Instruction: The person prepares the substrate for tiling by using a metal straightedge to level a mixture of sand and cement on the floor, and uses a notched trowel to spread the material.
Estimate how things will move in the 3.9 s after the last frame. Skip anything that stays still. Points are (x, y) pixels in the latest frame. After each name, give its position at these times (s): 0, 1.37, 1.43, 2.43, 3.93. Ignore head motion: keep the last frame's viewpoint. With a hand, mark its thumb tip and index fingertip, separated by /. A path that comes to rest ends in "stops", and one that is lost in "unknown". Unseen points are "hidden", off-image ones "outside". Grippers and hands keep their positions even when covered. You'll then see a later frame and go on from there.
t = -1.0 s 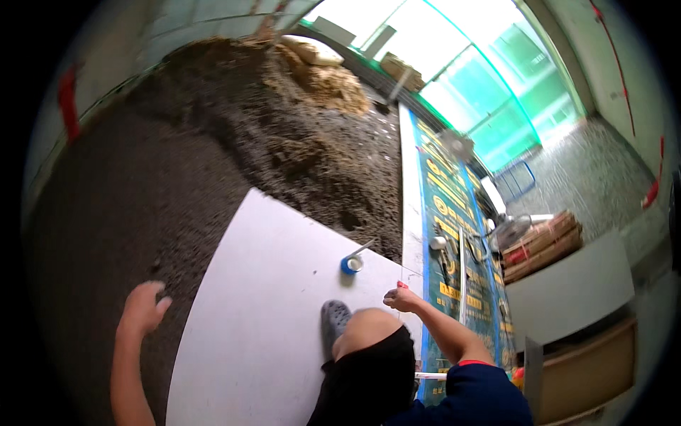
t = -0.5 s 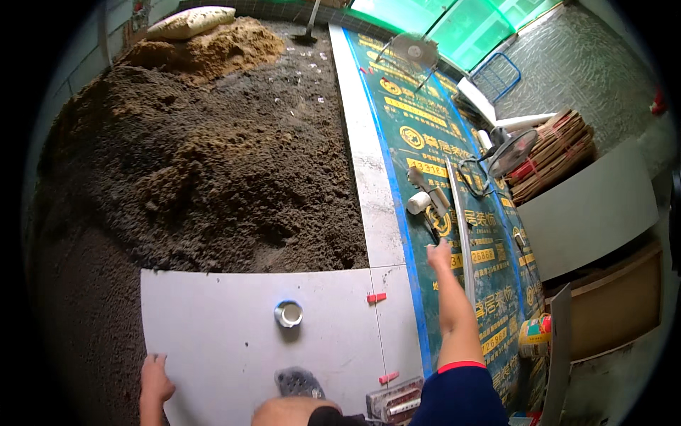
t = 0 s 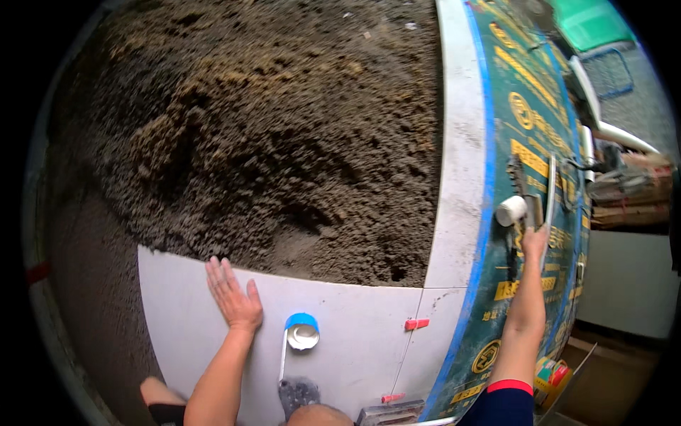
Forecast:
notched metal trowel with wooden handle: (527, 199) (483, 80) (466, 71) (358, 225) (242, 312)
left hand: (250, 282)/(223, 258) (267, 295)/(256, 268) (269, 294)/(258, 267) (273, 291)/(263, 266) (234, 314)/(229, 302)
right hand: (531, 229)/(548, 224) (515, 93)/(498, 86) (493, 74)/(473, 68) (408, 244)/(401, 221) (306, 324)/(310, 307)

